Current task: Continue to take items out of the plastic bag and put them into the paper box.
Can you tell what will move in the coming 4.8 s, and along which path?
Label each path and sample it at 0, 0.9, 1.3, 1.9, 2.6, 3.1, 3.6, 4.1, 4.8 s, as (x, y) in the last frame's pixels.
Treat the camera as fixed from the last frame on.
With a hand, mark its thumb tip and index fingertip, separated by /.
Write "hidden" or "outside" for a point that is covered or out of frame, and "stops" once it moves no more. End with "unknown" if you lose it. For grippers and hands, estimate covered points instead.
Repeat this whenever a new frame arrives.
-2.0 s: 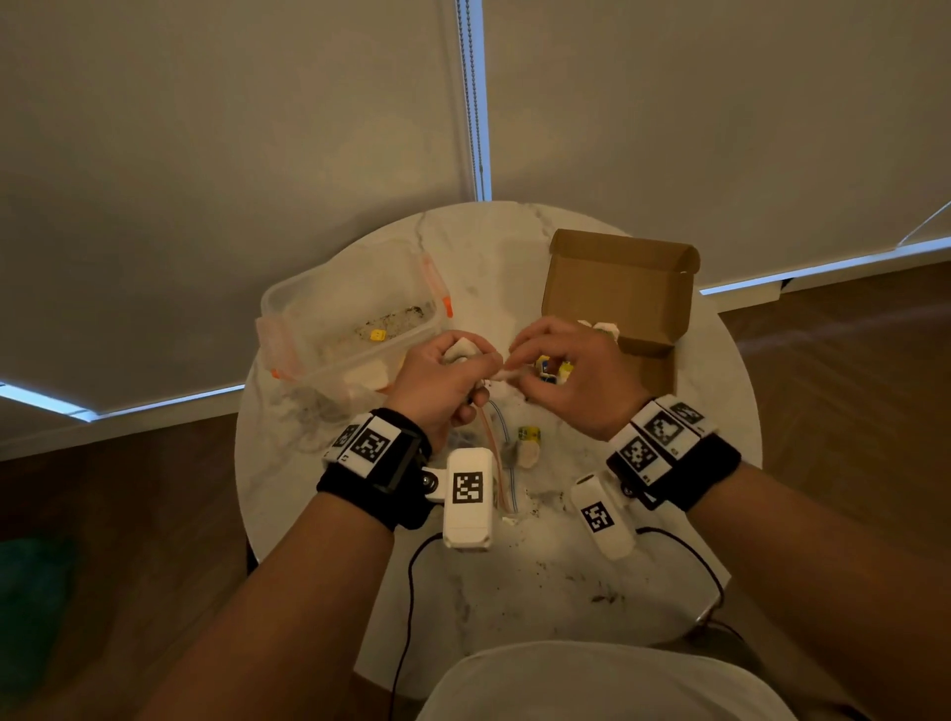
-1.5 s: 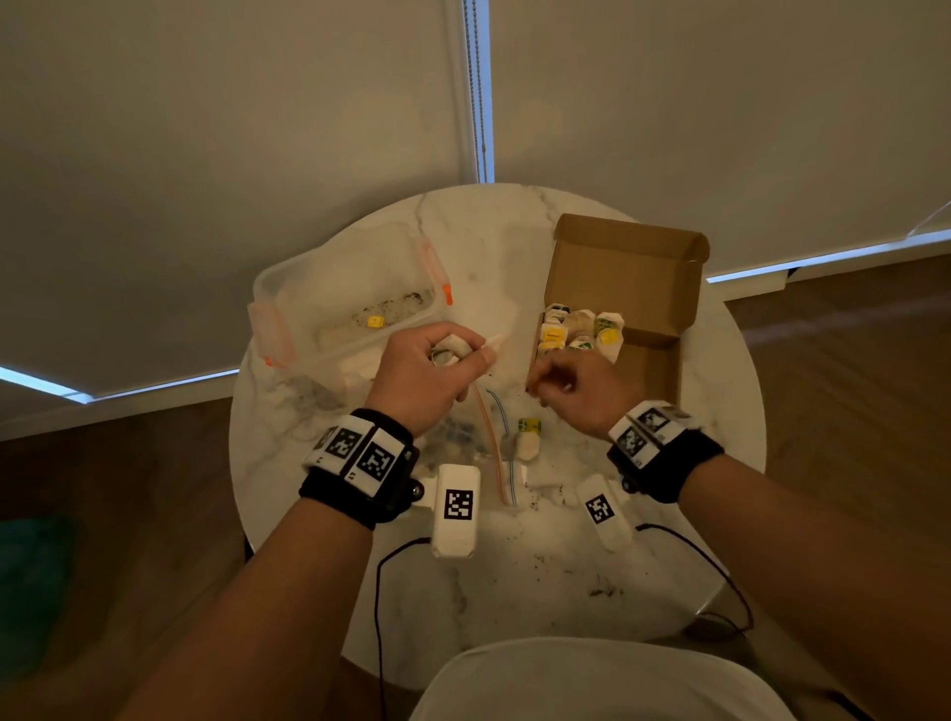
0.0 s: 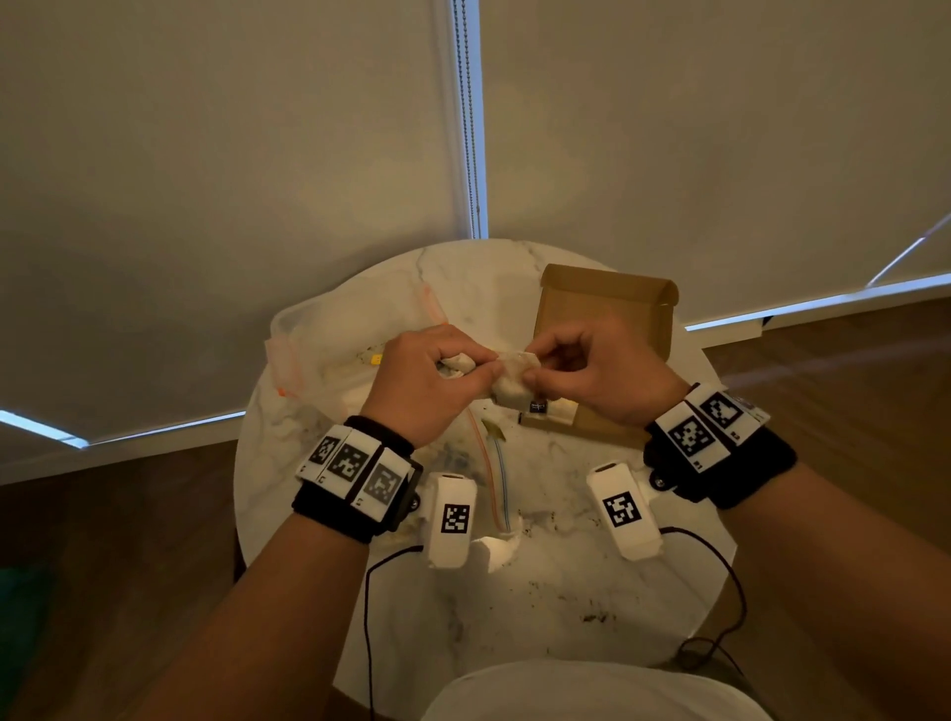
tea bag with green-yellow tag: (514, 381) (506, 385) (504, 373) (512, 362) (511, 336) (514, 334) (522, 364) (512, 382) (513, 380)
left hand: (499, 365)/(498, 361) (496, 365)/(498, 361) (490, 355)/(496, 357) (502, 348)/(505, 344) (493, 321)/(494, 316) (497, 319)/(499, 314) (504, 346)/(505, 339) (499, 375)/(501, 372) (498, 366)/(504, 360)
right hand: (523, 378)/(522, 369) (535, 380)/(530, 382) (537, 367)/(525, 371) (529, 367)/(526, 346) (518, 412)/(511, 409) (521, 439)/(497, 428) (523, 369)/(521, 361) (520, 326)/(516, 305) (530, 373)/(524, 362)

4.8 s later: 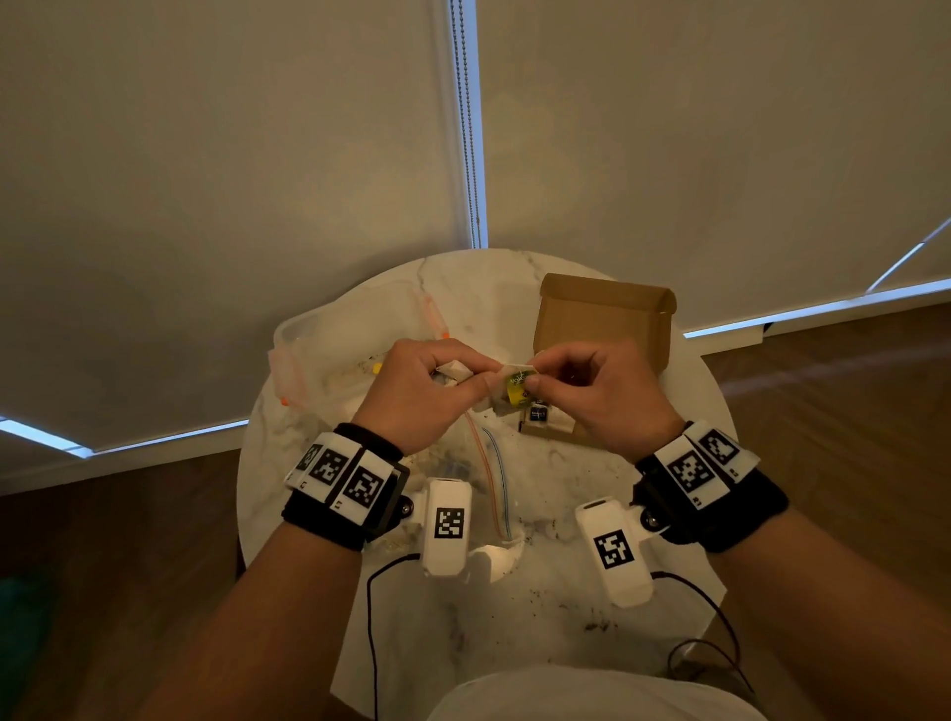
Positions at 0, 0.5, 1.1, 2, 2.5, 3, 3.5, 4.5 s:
tea bag with green-yellow tag: (511, 389) (505, 389) (576, 350) (592, 401) hidden hidden hidden hidden
tea bag with blue tag: hidden hidden hidden hidden (474, 399) (468, 415) (488, 381) (510, 382)
tea bag with blue tag: hidden hidden hidden hidden hidden hidden (469, 423) (452, 370)
left hand: (497, 375)/(503, 370) (500, 377)/(502, 365) (490, 349)/(491, 348) (498, 352)/(501, 353) (479, 348)/(501, 368) (464, 386)/(484, 381) (460, 400)/(474, 388) (495, 371)/(490, 368)
right hand: (529, 382)/(522, 372) (517, 380)/(510, 352) (587, 345)/(587, 335) (593, 388)/(603, 393) (558, 364)/(553, 359) (476, 425)/(485, 412) (504, 372)/(505, 364) (514, 363)/(513, 359)

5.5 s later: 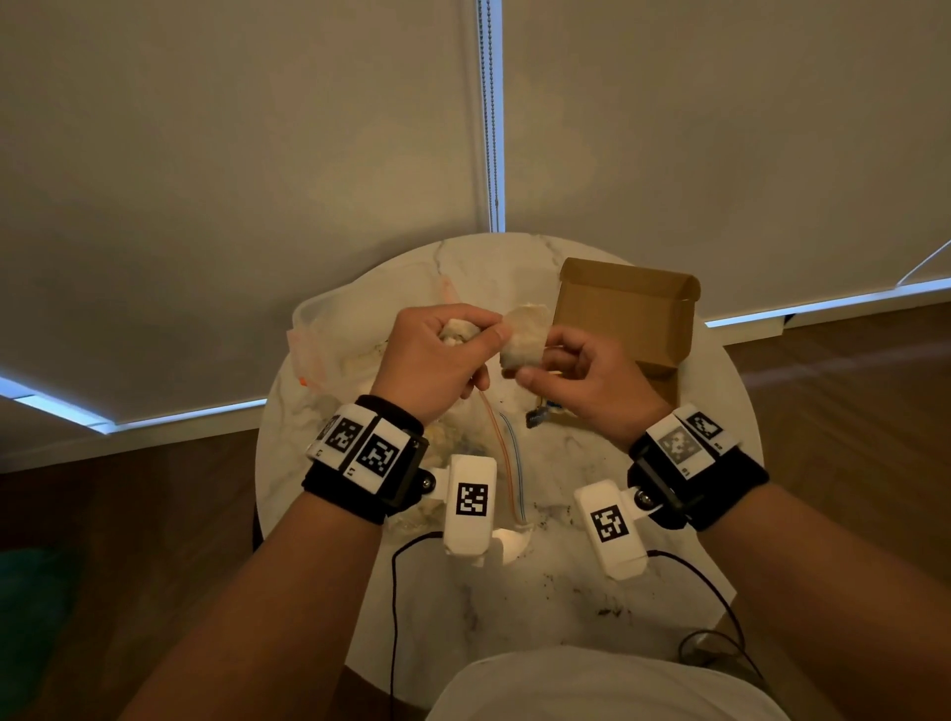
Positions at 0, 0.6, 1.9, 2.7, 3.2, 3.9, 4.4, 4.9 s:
tea bag with blue tag: (525, 337) (514, 319) (518, 388) (513, 375) (523, 367) (510, 369) (475, 348) (465, 338)
tea bag with blue tag: (461, 332) (447, 322) (461, 377) (470, 393) (479, 388) (525, 310) (562, 337) (570, 379)
left hand: (504, 325)/(503, 322) (493, 314)/(491, 313) (502, 369)/(503, 372) (460, 319)/(501, 365) (455, 316)/(519, 366) (469, 333)/(506, 365) (445, 319)/(476, 342) (448, 332)/(461, 332)
right hand: (522, 376)/(520, 353) (518, 433)/(499, 427) (527, 340)/(516, 342) (527, 357)/(525, 351) (487, 356)/(483, 345) (549, 304)/(542, 296) (578, 337)/(567, 331) (570, 388)/(575, 373)

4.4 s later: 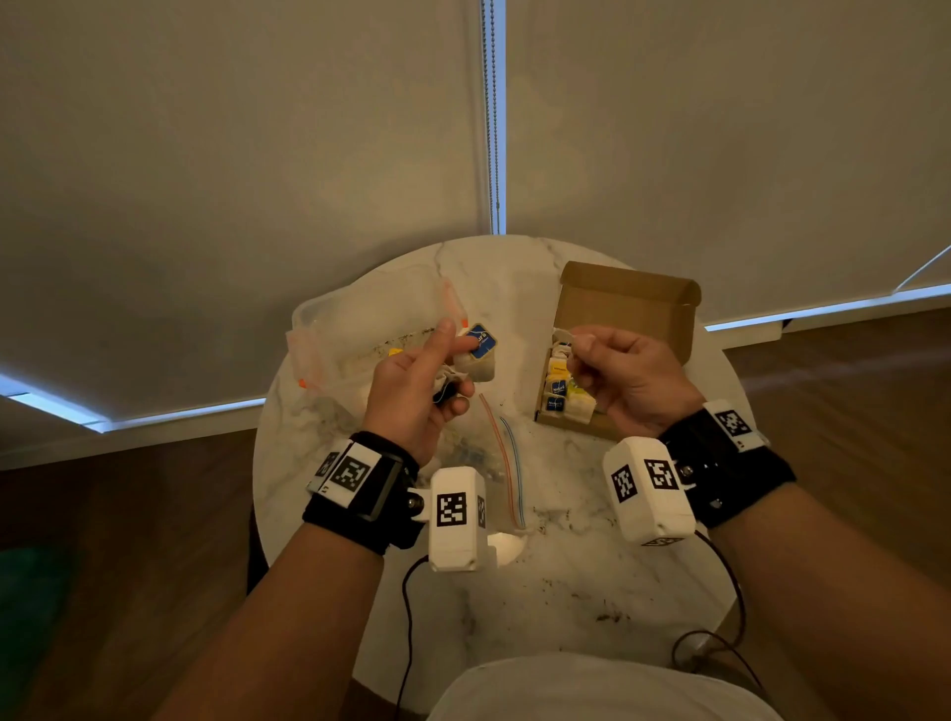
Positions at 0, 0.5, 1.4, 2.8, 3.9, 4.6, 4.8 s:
tea bag with blue tag: (477, 352) (466, 342) (455, 354) (518, 296) (521, 286) stops
tea bag with blue tag: (565, 342) (572, 384) (590, 339) (539, 333) (542, 317) (541, 330) (538, 320)
left hand: (447, 323)/(478, 346) (450, 336)/(463, 336) (433, 404)/(458, 350) (518, 314)/(518, 311) (518, 304)/(520, 299) stops
right hand: (581, 343)/(569, 336) (571, 393)/(576, 378) (588, 346)/(589, 337) (532, 367)/(522, 346) (525, 431)/(504, 417) (531, 410)/(517, 407) (519, 423)/(505, 421)

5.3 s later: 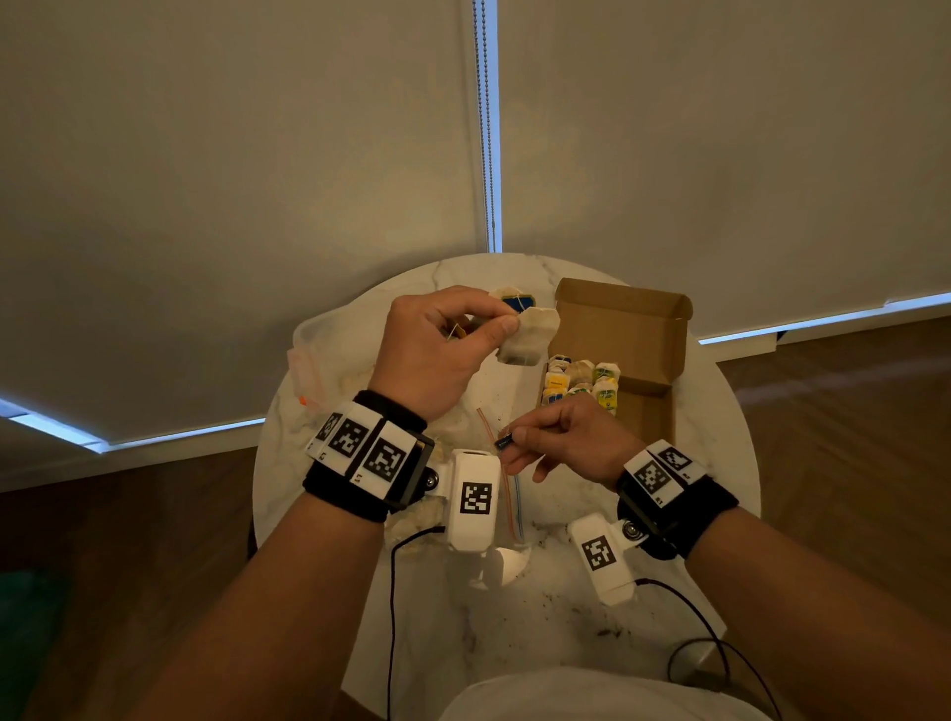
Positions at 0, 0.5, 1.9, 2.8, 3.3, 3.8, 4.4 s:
tea bag with blue tag: (514, 302) (525, 338) (513, 370) (522, 381) (580, 357) (610, 421) (605, 402)
tea bag with blue tag: (528, 336) (543, 370) (557, 374) (532, 377) (580, 362) (610, 428) (603, 420)
tea bag with yellow tag: hidden hidden (467, 382) (471, 379) (484, 361) (491, 372) (487, 373)
left hand: (509, 321)/(512, 313) (519, 357)/(524, 349) (517, 380)/(510, 372) (527, 384)/(519, 370) (538, 360)/(522, 344) (534, 362)/(523, 362) (526, 362)/(519, 361)
right hand: (513, 430)/(498, 438) (540, 345)/(538, 330) (561, 369)/(562, 363) (544, 377)/(533, 365) (592, 354)/(588, 342) (618, 416)/(620, 410) (600, 416)/(609, 415)

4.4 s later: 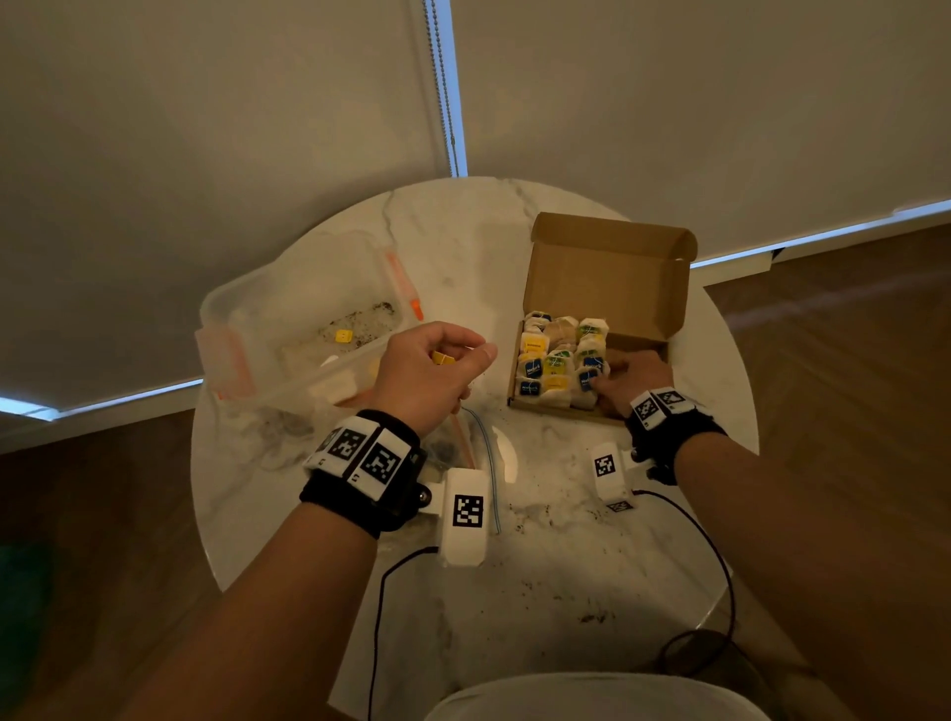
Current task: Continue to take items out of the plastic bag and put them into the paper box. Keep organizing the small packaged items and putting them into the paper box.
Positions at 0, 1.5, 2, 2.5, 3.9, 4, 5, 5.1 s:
tea bag with yellow tag: (443, 358) (495, 377) (492, 381) (542, 370) (580, 395) stops
clear zip plastic bag of tea bags: (443, 450) (443, 450) (443, 450) (443, 450) (443, 450) (443, 450) (382, 492) (379, 490)
left hand: (491, 343)/(482, 341) (477, 390)/(474, 380) (476, 379)/(480, 360) (486, 377)/(490, 366) (447, 388)/(456, 381) (444, 391)/(453, 384) (327, 454)/(332, 448) (314, 446)/(313, 433)
right hand: (585, 382)/(595, 378) (507, 389)/(517, 356) (499, 390)/(493, 373) (548, 369)/(552, 356) (602, 367)/(598, 355) (598, 370)/(590, 352) (418, 425)/(456, 452) (412, 420)/(453, 449)

